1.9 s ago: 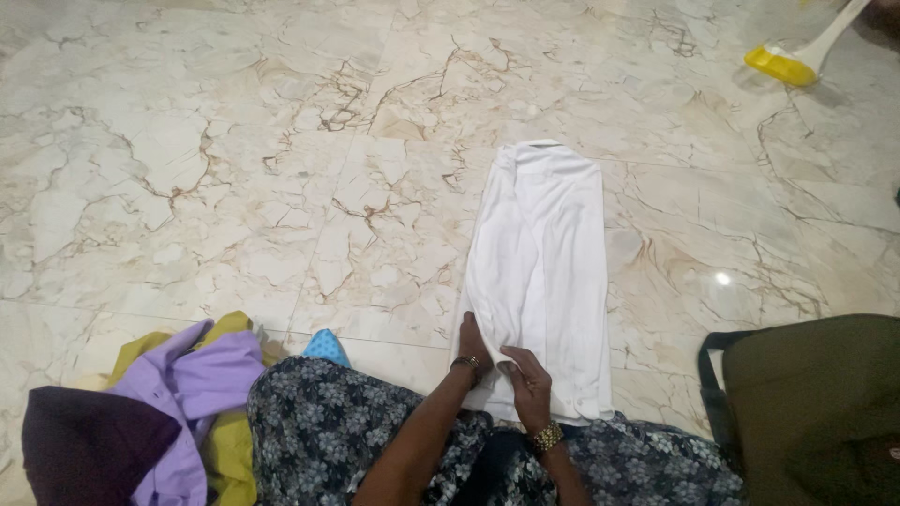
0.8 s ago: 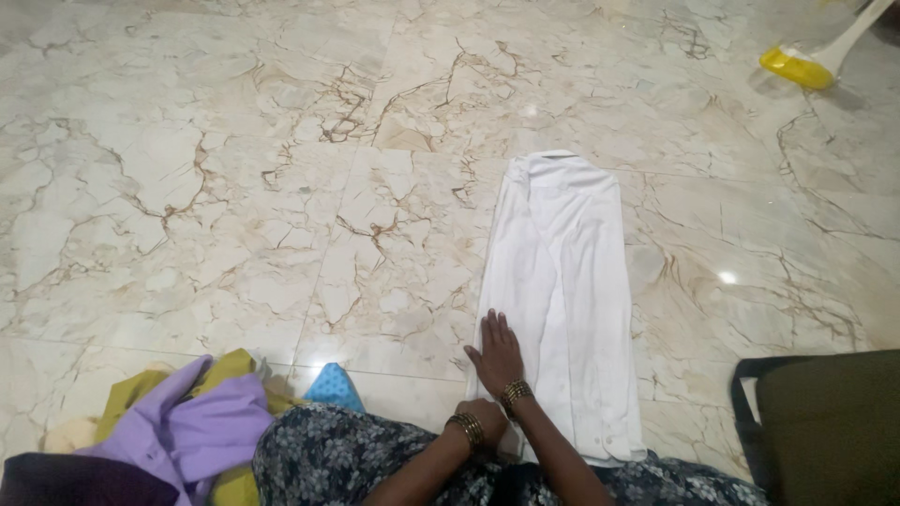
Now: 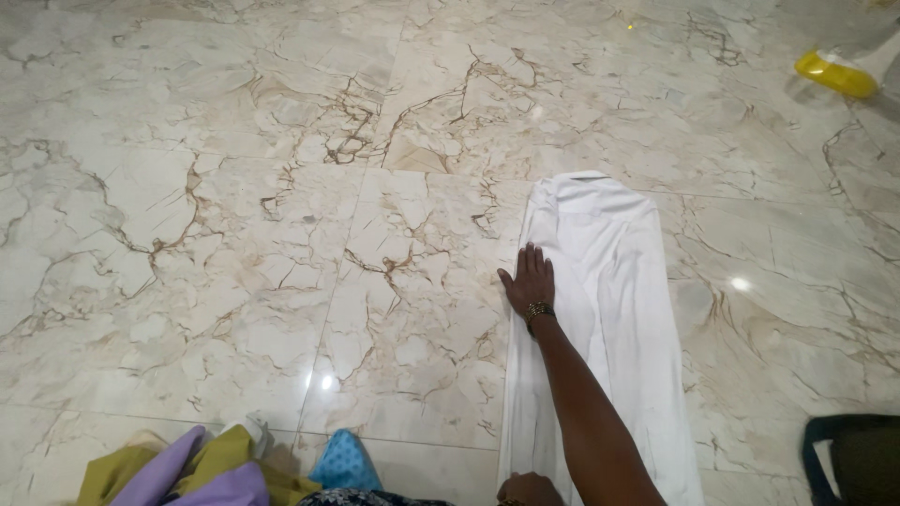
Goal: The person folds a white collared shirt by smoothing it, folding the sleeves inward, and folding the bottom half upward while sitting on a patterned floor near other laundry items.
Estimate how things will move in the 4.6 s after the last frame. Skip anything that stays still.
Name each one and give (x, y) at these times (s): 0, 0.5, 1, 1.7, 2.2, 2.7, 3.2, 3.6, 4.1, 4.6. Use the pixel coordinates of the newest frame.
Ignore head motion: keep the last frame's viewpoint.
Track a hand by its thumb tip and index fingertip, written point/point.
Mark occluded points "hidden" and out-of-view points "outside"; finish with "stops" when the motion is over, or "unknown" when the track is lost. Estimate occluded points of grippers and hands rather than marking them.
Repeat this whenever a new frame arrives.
white collared shirt: (602, 332) (600, 323) (577, 327) (602, 340) (603, 345) (613, 342) (610, 348) (609, 345) (612, 346) (616, 349)
left hand: (547, 496)/(534, 491) (540, 477)/(529, 474) (539, 467)/(531, 465) (579, 401)/(550, 350) (643, 447)/(634, 403) (507, 439)/(479, 421) (524, 484)/(481, 460) (531, 471)/(503, 470) (516, 457)/(493, 432) (525, 488)/(545, 465)
right hand: (500, 270)/(524, 247) (497, 236)/(524, 217) (537, 215)/(536, 203) (634, 414)/(666, 384) (637, 418)/(651, 386) (719, 462)/(725, 456) outside/(721, 504) (676, 493)/(694, 495) (707, 500)/(717, 456) outside/(680, 491)

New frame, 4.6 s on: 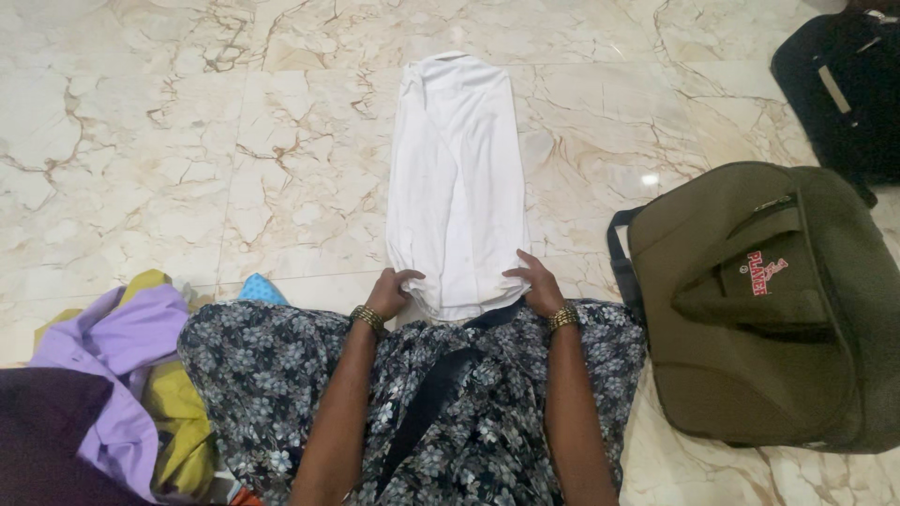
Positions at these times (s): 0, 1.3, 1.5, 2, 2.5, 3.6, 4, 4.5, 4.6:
white collared shirt: (457, 184) (459, 189) (458, 190) (459, 199) (454, 202) (446, 199) stops
left hand: (406, 296)/(418, 277) (411, 295)/(416, 288) (412, 291)/(416, 281) (410, 291)/(405, 284) (406, 244)/(402, 249) (390, 217)/(385, 218) (386, 209)/(380, 204) (388, 217)/(376, 199) (392, 216)/(375, 193)
right hand: (531, 292)/(507, 273) (519, 286)/(509, 277) (523, 284)/(514, 269) (530, 282)/(521, 275) (517, 251)/(512, 243) (497, 225)/(505, 219) (502, 217)/(507, 204) (507, 217)/(518, 205) (508, 213)/(523, 198)

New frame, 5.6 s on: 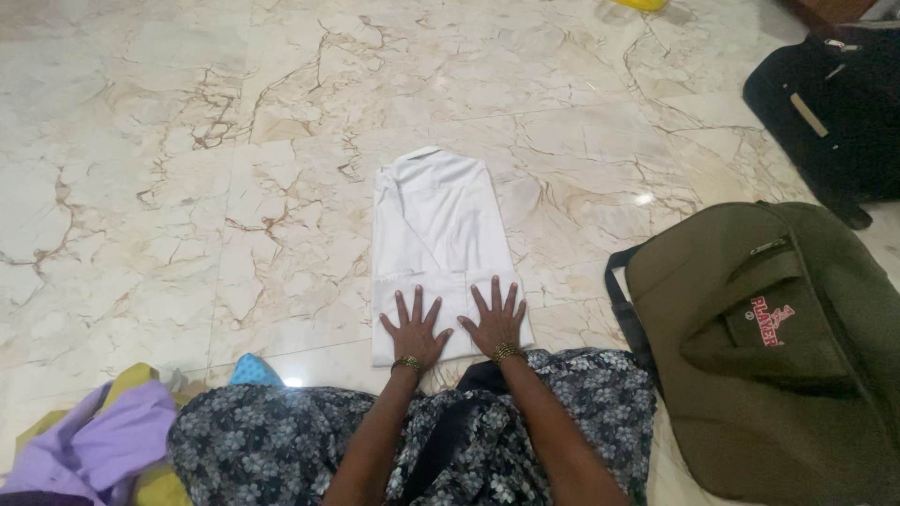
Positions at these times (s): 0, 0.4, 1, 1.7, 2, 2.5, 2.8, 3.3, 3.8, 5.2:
white collared shirt: (444, 259) (442, 268) (436, 272) (431, 271) (435, 270) (436, 265) (428, 233) stops
left hand: (452, 331)/(438, 298) (450, 347)/(435, 311) (424, 334)/(413, 302) (396, 326)/(397, 301) (371, 334)/(354, 327) (375, 349)/(370, 346) (372, 317)/(360, 313) (376, 328)/(369, 315) (378, 326)/(377, 317) (372, 311)/(367, 305)
right hand: (458, 319)/(474, 286) (456, 331)/(473, 296) (449, 329)/(454, 296) (464, 325)/(461, 302) (512, 315)/(518, 302) (518, 336)/(524, 331) (502, 304)/(513, 298) (495, 304)/(507, 297) (494, 313)/(509, 305) (498, 309)/(499, 304)

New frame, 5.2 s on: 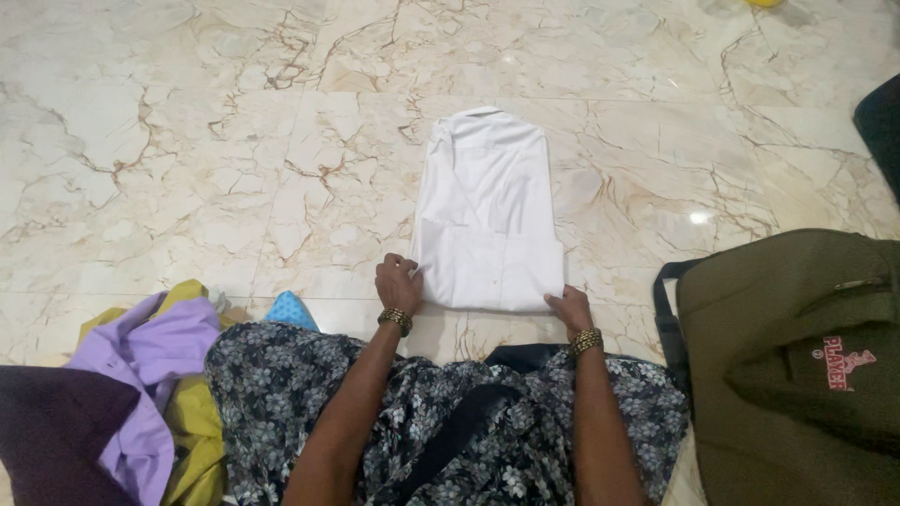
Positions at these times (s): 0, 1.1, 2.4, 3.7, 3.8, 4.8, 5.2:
left hand: (419, 274)/(415, 267) (426, 276)/(413, 260) (436, 291)/(439, 271) (422, 280)/(411, 268) (420, 283)/(409, 274) (421, 260)/(425, 254) (413, 260)/(421, 264)
right hand: (544, 295)/(544, 290) (547, 294)/(545, 286) (541, 303)/(541, 293) (544, 300)/(542, 290) (543, 301)/(540, 290) (553, 284)/(555, 269) (551, 285)/(550, 277)

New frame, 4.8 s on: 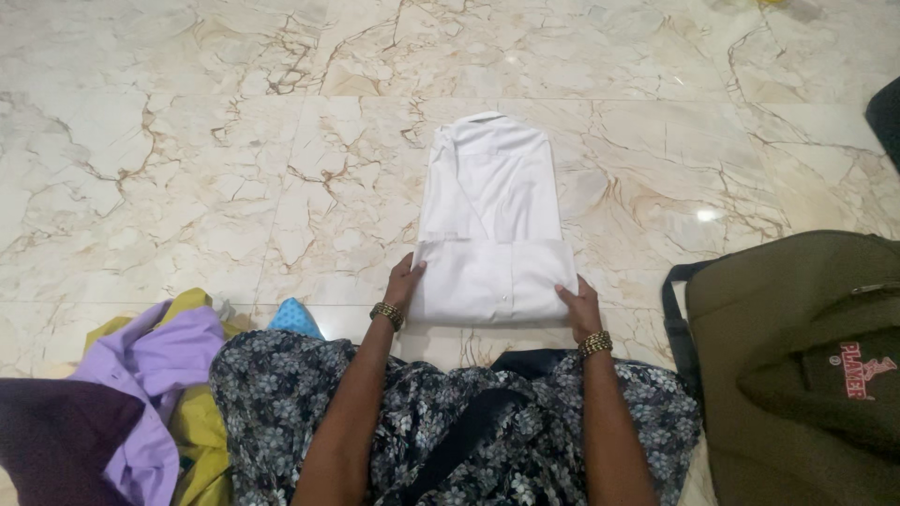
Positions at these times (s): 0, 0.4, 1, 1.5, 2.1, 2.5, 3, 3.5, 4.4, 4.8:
left hand: (424, 265)/(428, 259) (416, 264)/(424, 268) (419, 273)/(418, 279) (429, 260)/(422, 260) (476, 304)/(464, 272) (480, 307)/(468, 270) (463, 292)/(463, 264) (415, 281)/(442, 266) (411, 274)/(437, 262) (419, 269)/(434, 264)
right hand: (558, 288)/(560, 273) (556, 290)/(554, 281) (562, 291)/(559, 295) (567, 280)/(571, 280) (481, 313)/(485, 281) (487, 305)/(495, 277) (519, 294)/(527, 269) (582, 299)/(559, 280) (575, 283)/(553, 268) (566, 279)/(554, 272)

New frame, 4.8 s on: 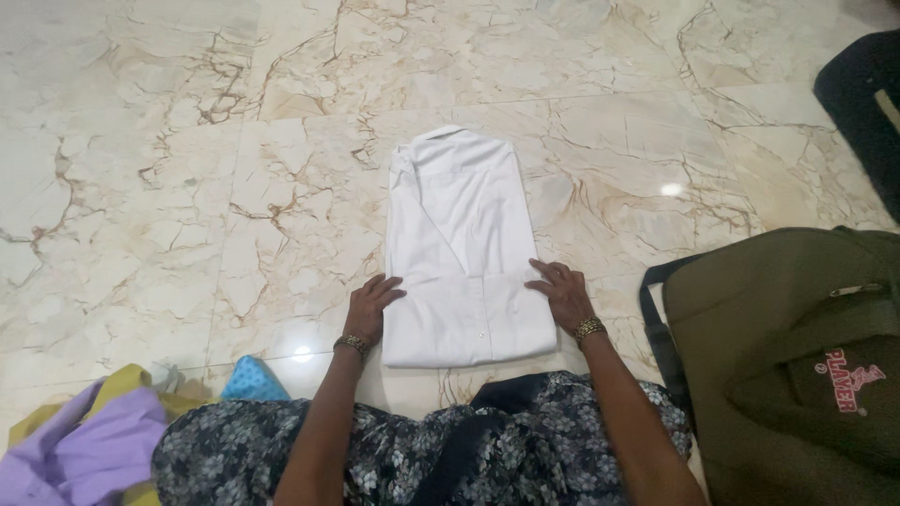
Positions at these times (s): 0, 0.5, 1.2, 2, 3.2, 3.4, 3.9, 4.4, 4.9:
white collared shirt: (464, 250) (467, 279) (469, 269) (464, 276) (474, 288) (475, 286) (473, 286) (467, 283) (460, 293)
left hand: (386, 301)/(402, 293) (385, 321)/(401, 313) (412, 319)/(393, 321) (396, 330)/(386, 330) (459, 327)/(452, 294) (471, 340)/(466, 306) (452, 335)/(437, 302) (424, 312)/(418, 289) (387, 262)/(369, 247)
right hand: (544, 294)/(530, 287) (544, 314)/(539, 309) (541, 314)/(550, 312) (539, 318)/(544, 316) (494, 326)/(503, 288) (475, 339)/(479, 303) (508, 312)/(524, 283) (505, 307)/(517, 281) (522, 250)/(529, 241)

